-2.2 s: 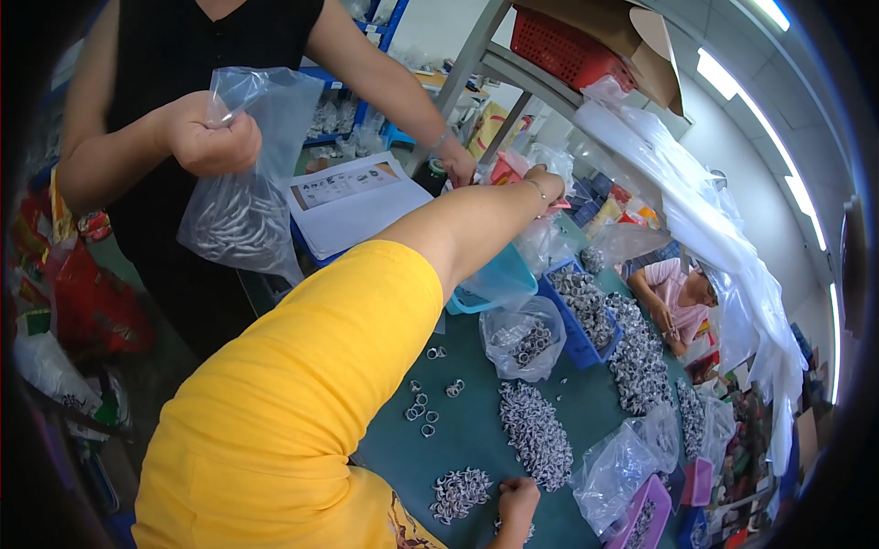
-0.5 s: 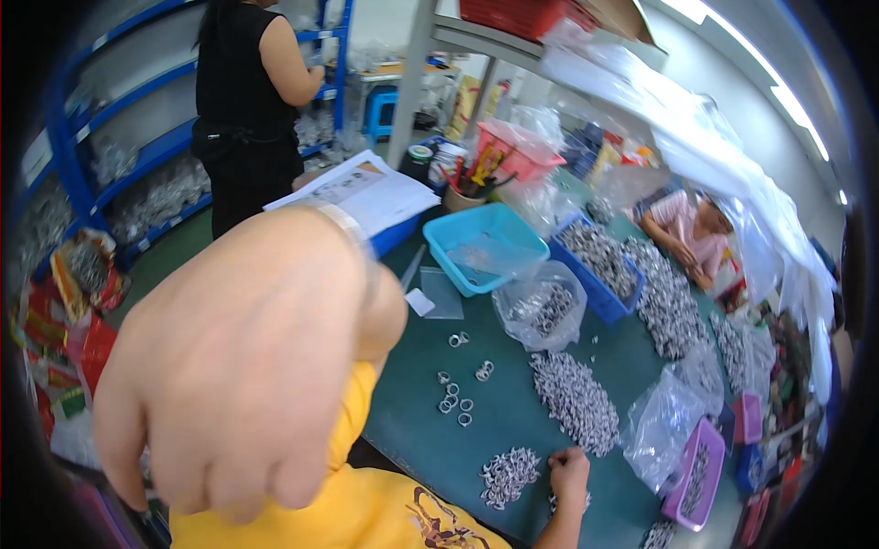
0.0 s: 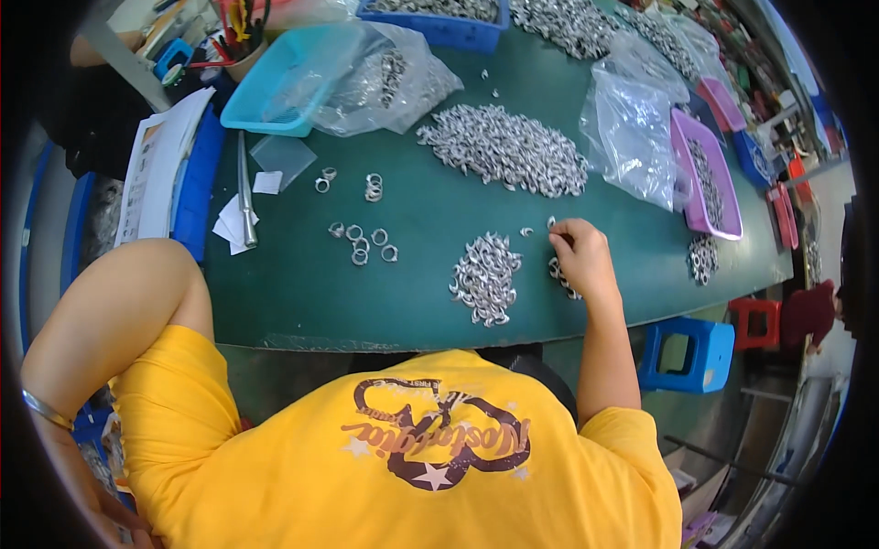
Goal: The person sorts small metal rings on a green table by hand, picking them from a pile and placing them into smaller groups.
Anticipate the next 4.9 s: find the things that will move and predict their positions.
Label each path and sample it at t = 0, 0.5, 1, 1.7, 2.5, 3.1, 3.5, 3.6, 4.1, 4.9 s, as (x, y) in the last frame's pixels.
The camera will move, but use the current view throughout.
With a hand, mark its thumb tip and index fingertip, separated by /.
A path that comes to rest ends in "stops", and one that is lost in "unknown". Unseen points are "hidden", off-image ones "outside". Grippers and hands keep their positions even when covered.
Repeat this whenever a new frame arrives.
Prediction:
right hand: (556, 235)/(556, 230) (543, 233)/(541, 228) (526, 240)/(533, 245) (526, 255)/(530, 253) (559, 229)/(557, 223) (549, 235)/(552, 235) (599, 262)/(600, 256) (598, 258)/(598, 253) (548, 205)/(553, 200) outside

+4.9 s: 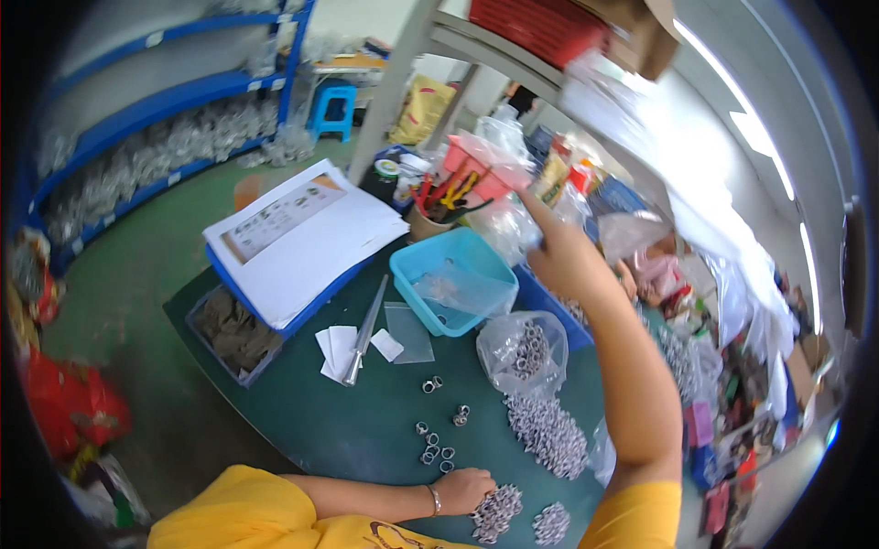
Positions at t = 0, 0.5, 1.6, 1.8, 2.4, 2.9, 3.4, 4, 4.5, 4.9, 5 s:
left hand: (482, 492)/(486, 491) (473, 493)/(478, 493) (485, 494)/(489, 494) (488, 498)/(490, 497) (497, 501)/(498, 498) (496, 499)/(495, 498) (498, 500)/(500, 499) (490, 500)/(494, 497) (486, 497)/(489, 495) (475, 495)/(477, 494) (474, 496)/(476, 495)
right hand: (535, 255)/(522, 199) (498, 211)/(487, 179) (545, 489)/(556, 473) (547, 475)/(561, 468) (544, 467)/(547, 459) (544, 467)/(544, 460) (547, 474)/(548, 470) (541, 474)/(542, 468) (539, 475)/(543, 466) (528, 475)/(531, 472) (530, 475)/(530, 474)

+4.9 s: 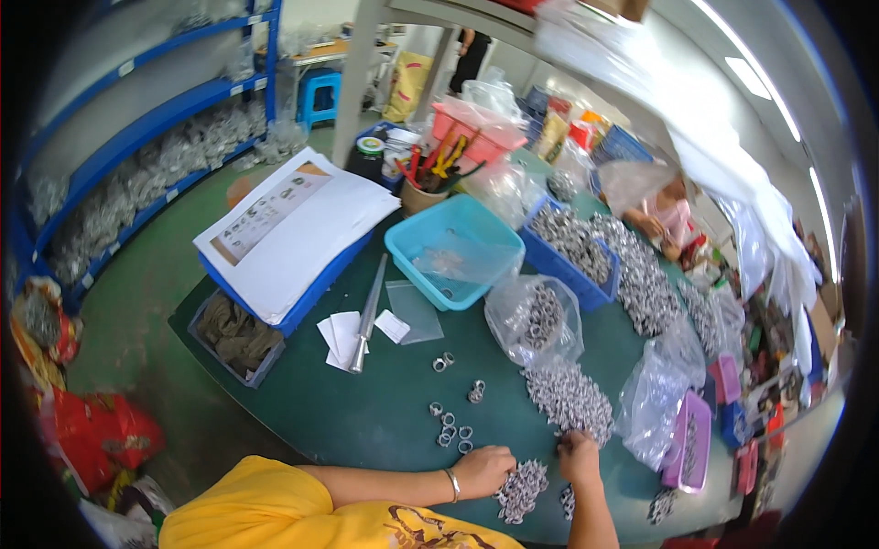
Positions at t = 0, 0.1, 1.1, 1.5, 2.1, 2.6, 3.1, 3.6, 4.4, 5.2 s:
small curved silver metal piece: hidden hidden (556, 444) (556, 444) (552, 449) (549, 454) (551, 443) (539, 462) hidden hidden
small curved silver metal piece: hidden hidden (589, 437) (589, 437) (589, 437) (589, 437) (589, 437) (589, 437) (571, 450) (605, 483)
left hand: (507, 473)/(509, 471) (506, 473)/(507, 472) (435, 488)/(446, 491) stops
right hand: (561, 447)/(564, 443) (563, 447)/(563, 446) (557, 452)/(558, 452) (595, 489)/(597, 487) (555, 449)/(556, 447) (549, 460)/(550, 458) (564, 443)/(561, 439) (542, 466)/(545, 464) (556, 455)/(558, 450) (598, 489)/(598, 485)

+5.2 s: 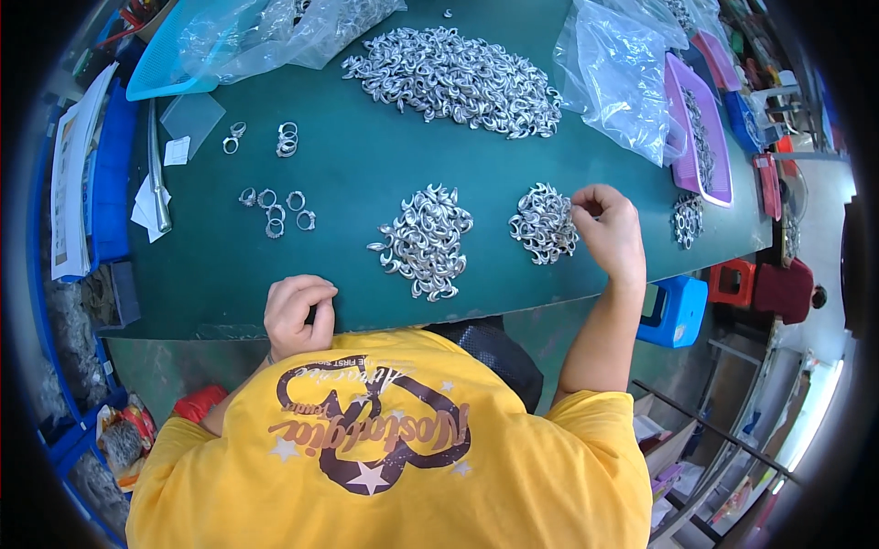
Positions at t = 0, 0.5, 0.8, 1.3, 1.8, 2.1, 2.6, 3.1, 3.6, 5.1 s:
small curved silver metal piece: hidden (482, 169) (482, 169) (474, 180) (551, 186) hidden hidden hidden hidden hidden
small curved silver metal piece: hidden hidden (492, 156) (492, 156) (492, 156) (489, 162) (475, 187) (477, 175) (488, 200) (476, 178)
right hand: (578, 209)/(575, 202) (518, 150)/(498, 128) (509, 156)/(500, 147) (487, 182)/(486, 178) (554, 188)/(552, 182) (502, 164)/(502, 157) (474, 196)/(481, 189) (486, 174)/(488, 167) (518, 181)/(515, 173) (485, 187)/(488, 184)

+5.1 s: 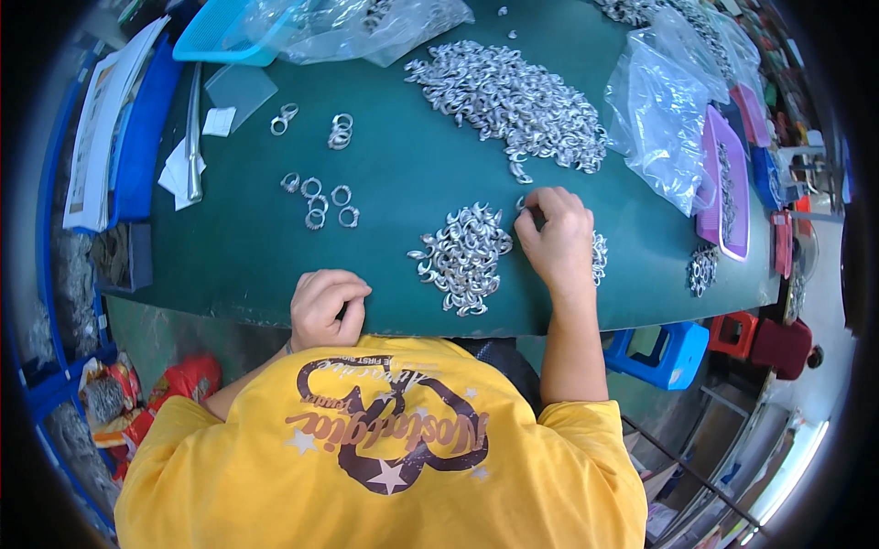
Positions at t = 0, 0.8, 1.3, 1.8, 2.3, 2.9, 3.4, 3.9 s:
small curved silver metal piece: hidden hidden (498, 183) (516, 187) (525, 215) (517, 205) (512, 197) (535, 197)
left hand: (357, 291)/(365, 292) (339, 278)/(344, 281) (343, 284)/(348, 286) (356, 289)/(362, 292) stops
right hand: (528, 214)/(531, 211) (492, 200)/(493, 196) (501, 205)/(502, 199) (526, 208)/(521, 203) (533, 220)/(536, 217) (524, 191)/(521, 184) (522, 200)/(520, 192) (537, 199)/(540, 197)

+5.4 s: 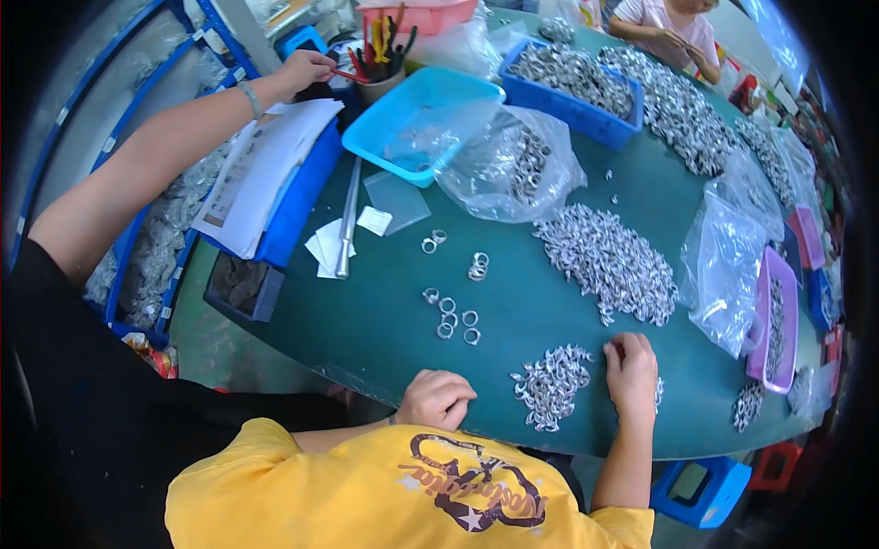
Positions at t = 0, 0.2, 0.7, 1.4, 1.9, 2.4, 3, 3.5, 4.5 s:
left hand: (461, 393)/(467, 395) (464, 393)/(471, 395) (467, 393)/(473, 395) (471, 391)/(477, 392) (469, 388)/(474, 391) (437, 376)/(444, 378) (459, 386)/(467, 388) (468, 395)/(473, 395) (453, 389)/(462, 390)
right hand: (609, 345)/(616, 344) (615, 344)/(623, 346) (621, 345)/(623, 343) (613, 355)/(619, 346) (609, 354)/(616, 349) (584, 340)/(590, 336) (598, 343)/(607, 343) (610, 350)/(618, 347) (659, 366)/(661, 364)

